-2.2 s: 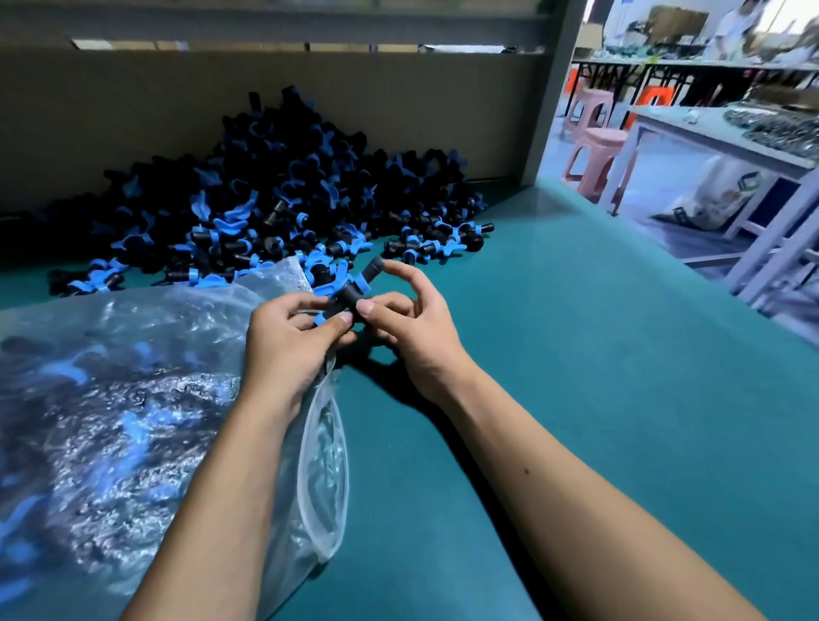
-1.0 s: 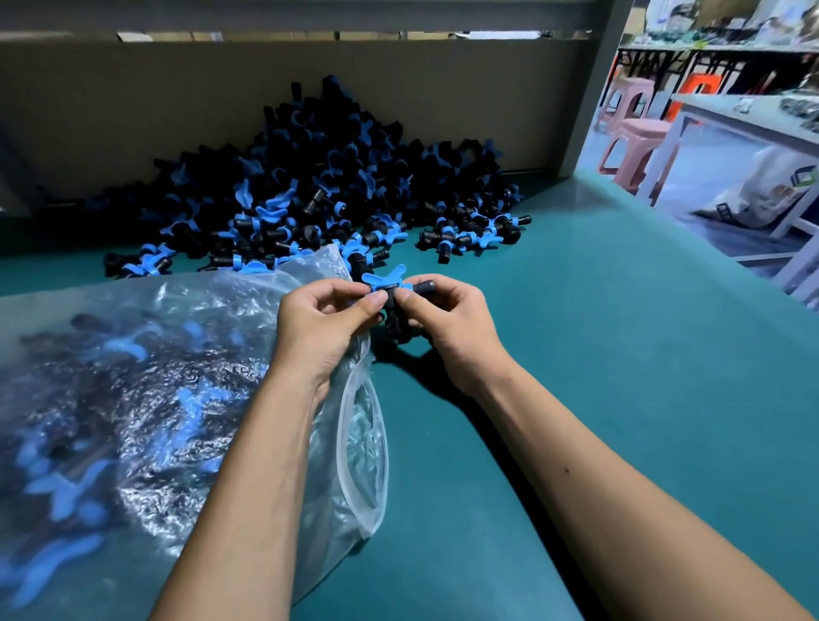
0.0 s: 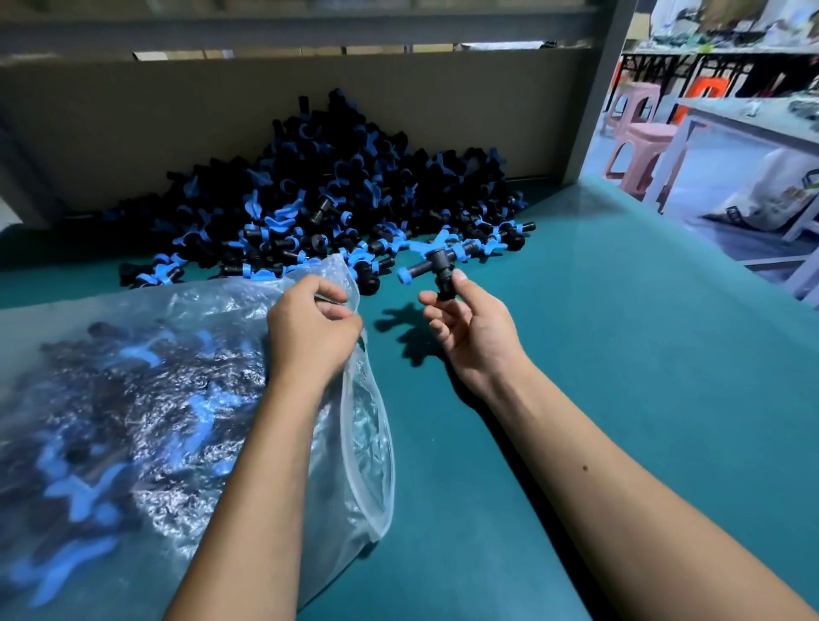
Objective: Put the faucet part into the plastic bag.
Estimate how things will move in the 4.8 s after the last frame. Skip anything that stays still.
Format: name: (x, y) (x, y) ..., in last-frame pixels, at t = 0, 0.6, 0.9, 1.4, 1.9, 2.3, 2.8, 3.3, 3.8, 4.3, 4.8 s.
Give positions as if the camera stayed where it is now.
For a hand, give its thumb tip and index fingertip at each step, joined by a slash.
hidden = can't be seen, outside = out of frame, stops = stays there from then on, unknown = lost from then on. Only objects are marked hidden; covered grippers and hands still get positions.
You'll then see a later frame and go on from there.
translucent plastic zip bag: (192, 435) (111, 462) (126, 465) (138, 465) (140, 463) (141, 461) (141, 461) (141, 461) (142, 458) (119, 465) (121, 462)
black faucet part with blue handle: hidden hidden hidden (386, 287) (406, 290) (390, 302) (393, 303) (394, 287) (432, 268) hidden hidden
left hand: (351, 323)/(347, 304) (317, 228)/(323, 220) (316, 255)/(315, 245) (348, 298)/(345, 281) (385, 286)/(387, 292) (377, 299)/(378, 298) (388, 319)/(378, 306) (378, 289)/(367, 298) (355, 323)/(357, 303) (328, 248)/(327, 232) (331, 252)/(333, 244)
right hand: (449, 275)/(442, 284) (255, 311)/(246, 305) (357, 285)/(342, 281) (393, 303)/(404, 307) (421, 279)/(416, 285) (398, 300)/(402, 300) (402, 301)/(403, 299) (386, 312)/(406, 296) (455, 277)/(430, 282) (340, 353)/(336, 346) (329, 303)/(320, 305)

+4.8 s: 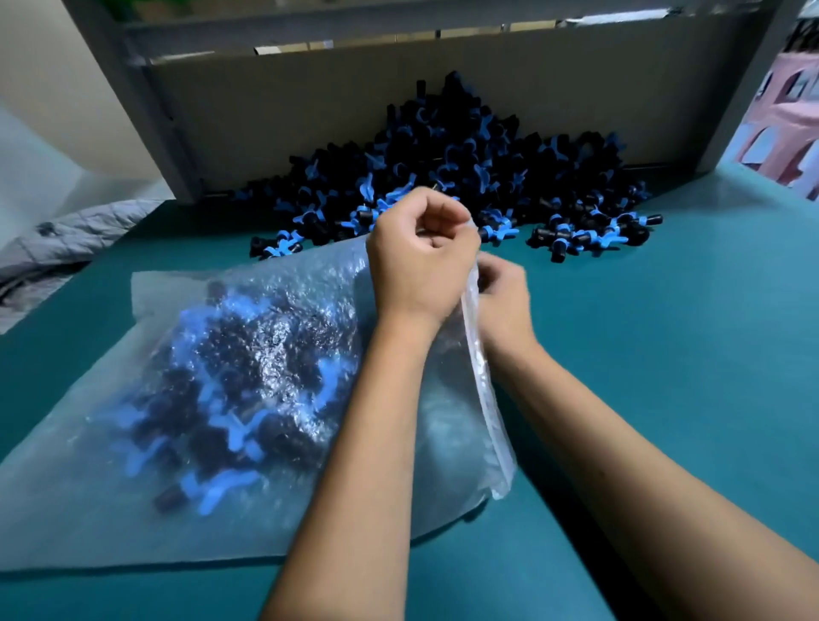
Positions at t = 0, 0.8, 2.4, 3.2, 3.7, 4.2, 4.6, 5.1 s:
black faucet part with blue handle: (553, 241) (514, 288) (516, 276) (507, 272) hidden hidden hidden hidden
left hand: (457, 234)/(463, 225) (483, 281)/(474, 296) (500, 274)/(489, 284) (444, 270)/(445, 254) (469, 210)/(472, 203) (437, 272)/(437, 264) (436, 292)/(439, 284) (426, 288)/(430, 280)
right hand: (445, 285)/(439, 286) (538, 293)/(549, 291) (504, 302)/(529, 282) (528, 286)/(521, 288) unknown

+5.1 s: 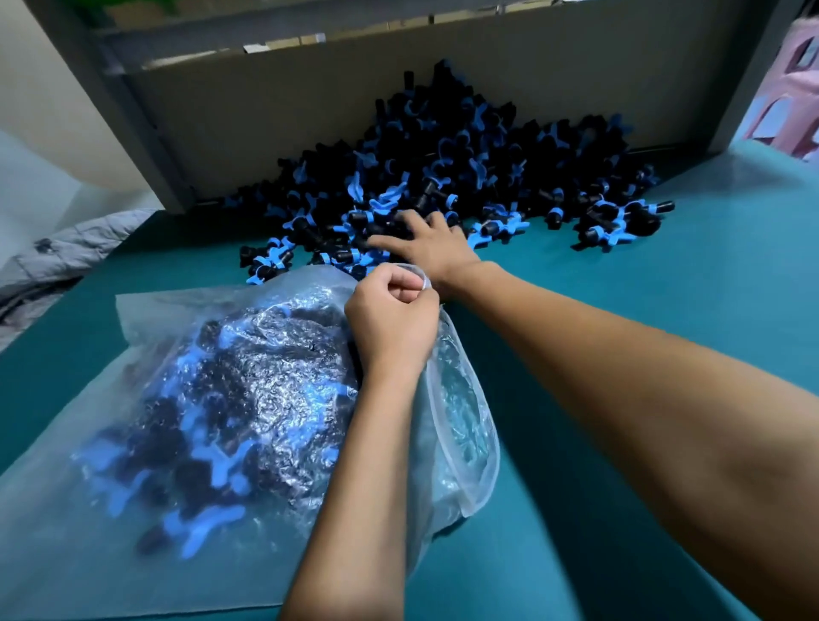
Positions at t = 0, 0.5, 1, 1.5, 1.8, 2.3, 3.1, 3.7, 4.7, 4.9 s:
black faucet part with blue handle: hidden (471, 266) (502, 264) (512, 314) (513, 295) (513, 285) (506, 275) (536, 247) hidden hidden
left hand: (420, 295)/(424, 287) (428, 295)/(432, 288) (431, 284)/(434, 279) (492, 303)/(488, 307) (493, 312)/(489, 296) (474, 297)/(474, 288) (486, 276)/(479, 281) (452, 332)/(461, 310) (465, 246)/(473, 237) (484, 294)/(490, 294)
right hand: (399, 273)/(373, 242) (513, 249)/(513, 252) (503, 282)/(516, 271) (523, 314)/(523, 286) (523, 296)/(528, 271) (532, 282)/(535, 268) (496, 300)/(517, 275) (557, 268)/(544, 258) (478, 289)/(470, 297) (540, 288)/(539, 250)

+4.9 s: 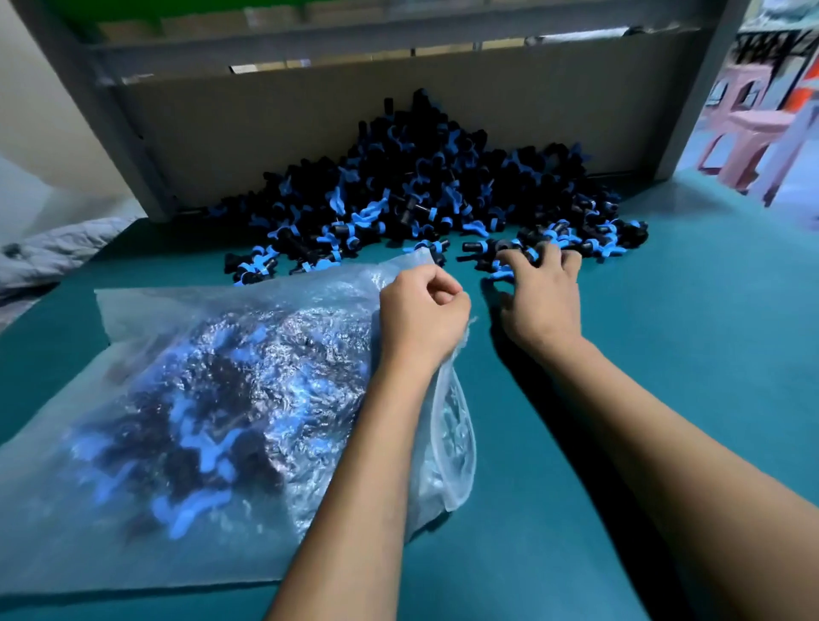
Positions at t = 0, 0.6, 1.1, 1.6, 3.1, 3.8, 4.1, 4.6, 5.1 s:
black faucet part with blue handle: (509, 265) (489, 296) (476, 291) (476, 292) hidden hidden hidden hidden hidden
black faucet part with blue handle: hidden (487, 263) (487, 263) (487, 263) (487, 263) (482, 265) (474, 298) stops
left hand: (454, 298)/(460, 297) (472, 302)/(456, 278) (458, 295)/(456, 290) (460, 293)/(457, 289) (434, 220)/(432, 212) (444, 308)/(450, 303) (447, 285)/(438, 302) (456, 296)/(457, 301) (459, 307)/(458, 292)
right hand: (507, 294)/(505, 261) (507, 270)/(506, 295) (491, 288)/(492, 293) (492, 284)/(486, 291) (399, 349)/(379, 332) (474, 287)/(472, 255) (472, 318)/(469, 292) (491, 296)/(498, 285) (496, 294)/(509, 276)

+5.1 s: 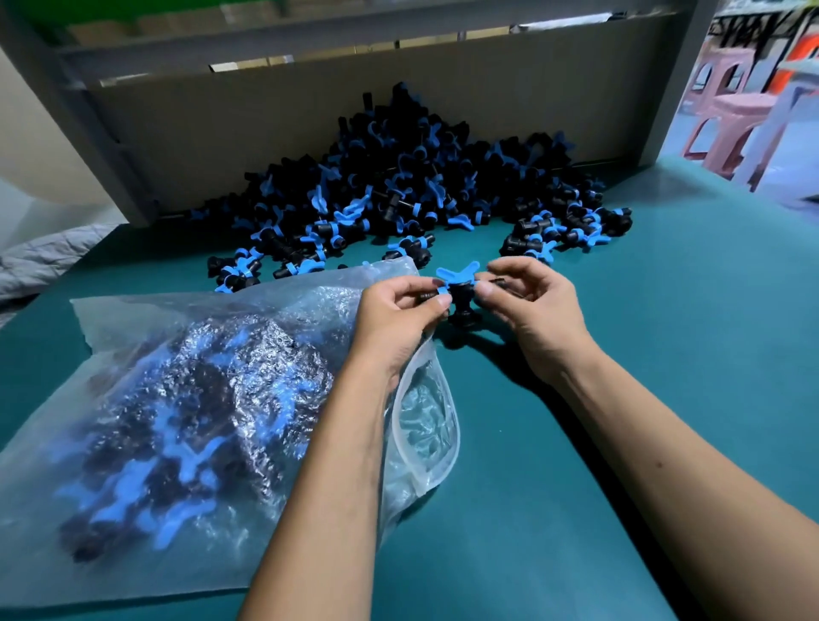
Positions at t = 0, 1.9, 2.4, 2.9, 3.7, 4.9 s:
translucent plastic zip bag: (225, 433) (206, 439) (226, 433) stops
black faucet part with blue handle: hidden hidden hidden (497, 275) (458, 296) (462, 275)
left hand: (443, 303)/(441, 288) (419, 223)/(425, 194) (446, 282)/(463, 269) (446, 303)/(447, 299) (452, 309)/(441, 297) (442, 279)/(434, 288)

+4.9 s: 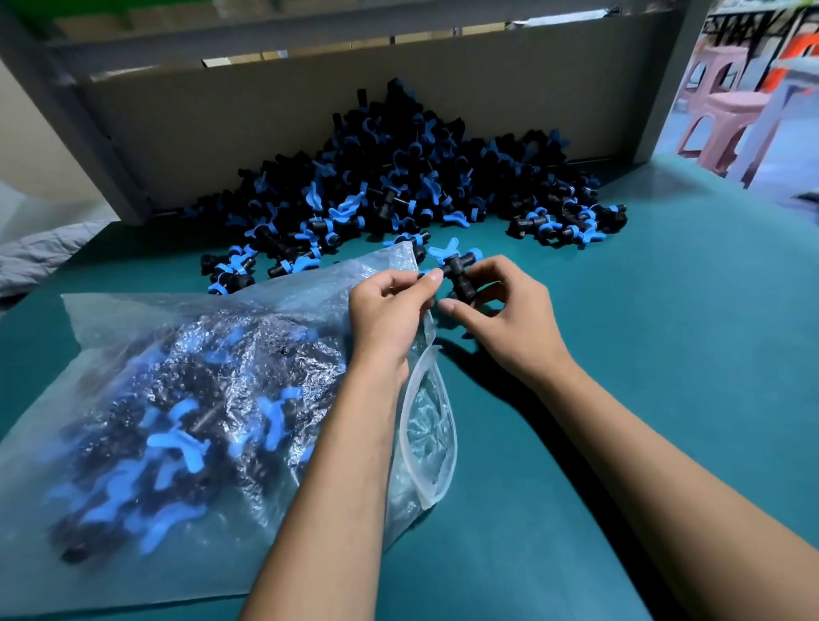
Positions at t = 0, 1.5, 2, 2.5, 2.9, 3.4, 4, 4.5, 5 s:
translucent plastic zip bag: (223, 433) (207, 428) (195, 418) (222, 425) stops
black faucet part with blue handle: (408, 243) (408, 243) (408, 243) (408, 243) (404, 250) (493, 258) (450, 284) (454, 284) (442, 269)
left hand: (437, 276)/(429, 285) (420, 220)/(414, 233) (422, 208)/(411, 230) (399, 281)/(398, 299) (397, 313)/(398, 308) (414, 287)/(412, 274) (441, 291)/(433, 283) (443, 292)/(437, 285) (416, 276)/(409, 285)
right hand: (445, 301)/(466, 287) (391, 349)/(380, 337) unknown

